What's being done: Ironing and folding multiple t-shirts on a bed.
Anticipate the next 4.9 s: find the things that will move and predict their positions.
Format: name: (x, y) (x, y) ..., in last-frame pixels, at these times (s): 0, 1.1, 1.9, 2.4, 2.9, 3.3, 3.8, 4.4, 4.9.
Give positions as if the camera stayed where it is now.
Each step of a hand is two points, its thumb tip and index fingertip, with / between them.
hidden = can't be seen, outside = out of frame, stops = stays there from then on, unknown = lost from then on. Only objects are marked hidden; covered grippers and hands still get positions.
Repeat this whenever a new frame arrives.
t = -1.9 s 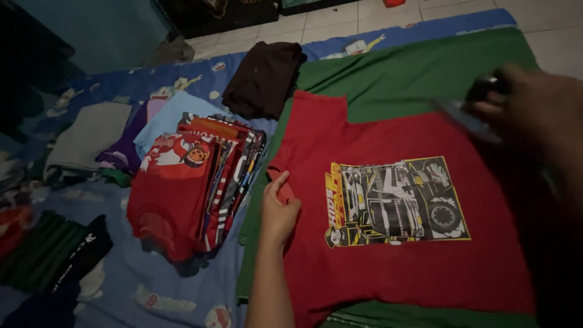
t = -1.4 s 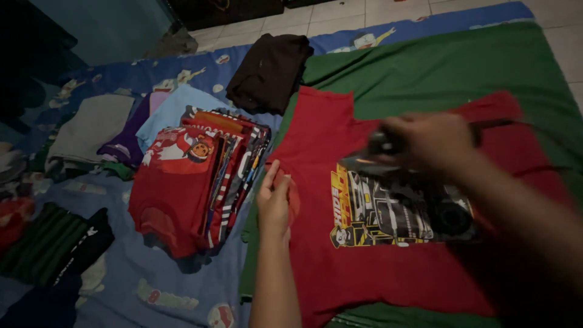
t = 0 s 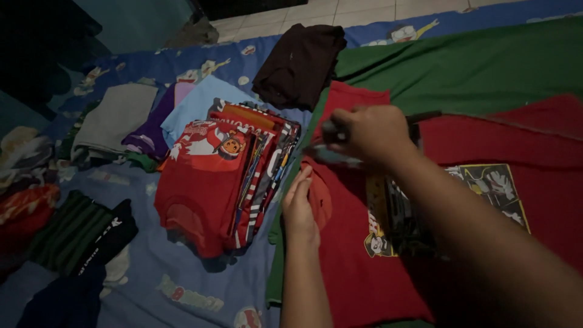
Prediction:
black clothes iron: (351, 146) outside outside outside outside (567, 118) (368, 163) (359, 156) (364, 122)
red t-shirt with truck print: (428, 214) (437, 215) (443, 218) (450, 224) (451, 242) (442, 240) (425, 234) (419, 235) (415, 232)
left hand: (305, 178)/(308, 165) (316, 178)/(305, 163) (332, 195)/(334, 166) (337, 197)/(331, 169) (332, 207)/(320, 211) (313, 183)/(304, 191) (307, 189)/(293, 189) (305, 190)/(291, 187) (306, 194)/(296, 186)
right hand: (336, 140)/(343, 120) (573, 110)/outside outside outside outside outside (347, 169)/(353, 135) (345, 165)/(352, 133) (353, 121)/(369, 100)

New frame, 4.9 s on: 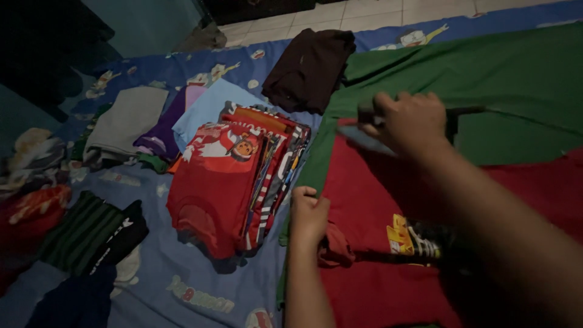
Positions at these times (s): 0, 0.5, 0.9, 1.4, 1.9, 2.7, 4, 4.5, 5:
black clothes iron: (387, 128) (539, 103) outside outside outside outside hidden outside outside
red t-shirt with truck print: (437, 239) (454, 248) (464, 253) (489, 233) outside (455, 179) (436, 176) (443, 178) (445, 176)
left hand: (324, 199)/(313, 191) (330, 189)/(319, 189) (323, 178)/(323, 173) (318, 139)/(308, 132) (251, 65)/(235, 22) (318, 241)/(323, 233) (327, 229)/(316, 229) (322, 213)/(312, 207) (317, 210)/(300, 198)
right hand: (372, 126)/(390, 105) (533, 104)/(550, 54) (557, 200)/(543, 170) outside outside outside unknown

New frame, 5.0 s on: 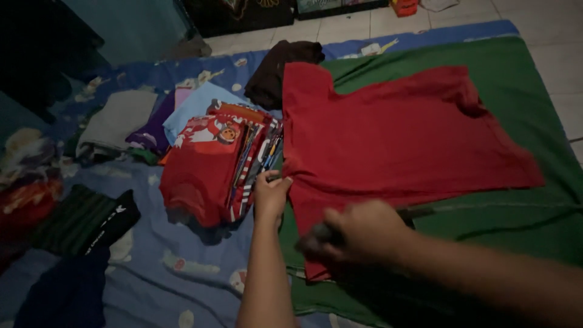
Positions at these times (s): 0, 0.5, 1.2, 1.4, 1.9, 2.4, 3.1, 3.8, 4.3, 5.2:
black clothes iron: (342, 241) (340, 217) (410, 170) (466, 154) (439, 176) (353, 179) (377, 181) (492, 158) (474, 174) (436, 167)
left hand: (290, 177)/(276, 170) (290, 176)/(281, 172) (308, 179)/(284, 170) (308, 181)/(290, 177) (300, 202)/(290, 197) (292, 205)/(289, 210) (295, 210)/(277, 199) (384, 229)/(374, 212) (368, 231)/(373, 223) (375, 243)/(374, 226)
right hand: (324, 245)/(340, 221) (318, 226)/(340, 206) (403, 167)/(425, 151) (447, 142)/(475, 128) (427, 169)/(444, 145) (341, 186)/(348, 160) (362, 178)/(379, 161) (478, 152)/(493, 124) (459, 177)/(463, 148) (423, 168)/(443, 149)

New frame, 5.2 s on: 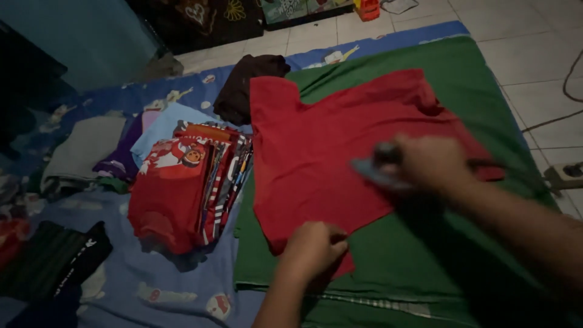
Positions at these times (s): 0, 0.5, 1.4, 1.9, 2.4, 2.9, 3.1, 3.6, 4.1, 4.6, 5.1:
black clothes iron: (396, 170) (483, 118) (512, 121) (486, 119) (479, 90) (359, 218) (347, 169) (340, 206) (288, 170) (316, 222) (302, 182)
red t-shirt with truck print: (351, 159) (352, 159) (376, 193) (379, 219) (374, 218) (367, 208) (361, 209) (354, 215) (353, 207) (356, 201) (357, 209)
left hand: (347, 252)/(346, 234) (337, 229)/(344, 210) (336, 282)/(338, 268) (288, 240)/(273, 234) (269, 233)/(253, 237) (263, 179)/(256, 178) (260, 181)/(252, 185) (248, 178)/(247, 181) (240, 185)/(239, 186) (253, 188)/(250, 191) (248, 187)/(249, 192)
right hand: (387, 171)/(404, 150) (482, 99)/(531, 71) (512, 205)/(509, 206) (498, 111)/(524, 86) (462, 80)/(497, 43) (370, 210)/(347, 198) (349, 173)/(341, 152) (339, 209)/(327, 181) (277, 162)/(278, 152) (308, 232)/(306, 204) (285, 190)/(294, 166)

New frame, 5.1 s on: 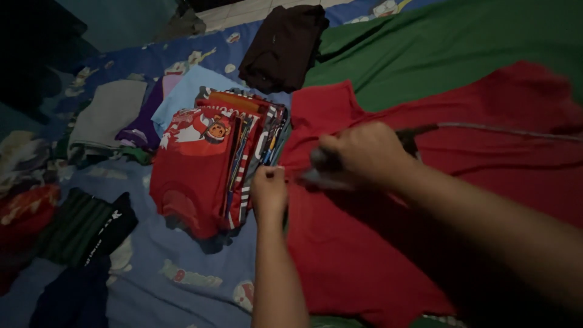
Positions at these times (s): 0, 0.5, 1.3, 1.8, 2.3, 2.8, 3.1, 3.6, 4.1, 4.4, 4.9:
black clothes iron: (346, 169) (378, 142) (444, 221) (577, 111) (464, 200) (559, 98) (550, 127) (427, 151) (345, 114) (353, 102) (529, 87)
red t-shirt with truck print: (419, 210) (421, 205) (444, 203) (444, 203) (444, 203) (444, 203) (444, 203) (444, 203) (393, 177) (392, 177) (406, 181)
left hand: (280, 167)/(279, 172) (276, 165)/(278, 169) (350, 166)/(341, 143) (351, 165)/(338, 140) (350, 165)/(336, 139) (351, 164)/(337, 138) (349, 163)/(335, 138) (333, 159)/(323, 141) (292, 165)/(281, 167) (293, 166)/(285, 168) (293, 155)/(284, 150)
right hand: (325, 177)/(338, 148) (356, 142)/(378, 120) (450, 215)/(465, 187) (554, 95)/outside (466, 198)/(474, 167) (538, 80)/outside (533, 117)/(577, 95) (413, 156)/(433, 127) (330, 119)/(339, 91) (331, 101)/(347, 80) (512, 67)/(559, 43)

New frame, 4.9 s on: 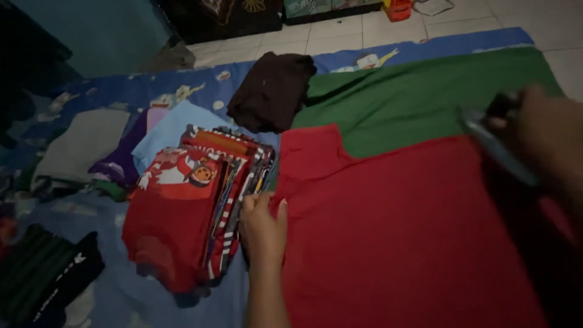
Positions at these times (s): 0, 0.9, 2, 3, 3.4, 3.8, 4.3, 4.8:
black clothes iron: (506, 141) (561, 115) stops
red t-shirt with truck print: (401, 237) (421, 242) (414, 236) (414, 202) (423, 227) (427, 229) (431, 220) (446, 232)
left hand: (282, 200)/(273, 194) (270, 184)/(267, 180) outside/(300, 293) (274, 236)/(273, 235) (280, 284)/(274, 280) (286, 252)/(280, 245) (296, 225)/(291, 214) (289, 253)/(299, 244)
right hand: (491, 124)/(531, 106) (537, 127)/(535, 120) outside/(576, 253) (568, 181)/(571, 170) (550, 213)/outside (494, 220)/(501, 204) (354, 216)/(354, 213) (423, 246)/(420, 226)

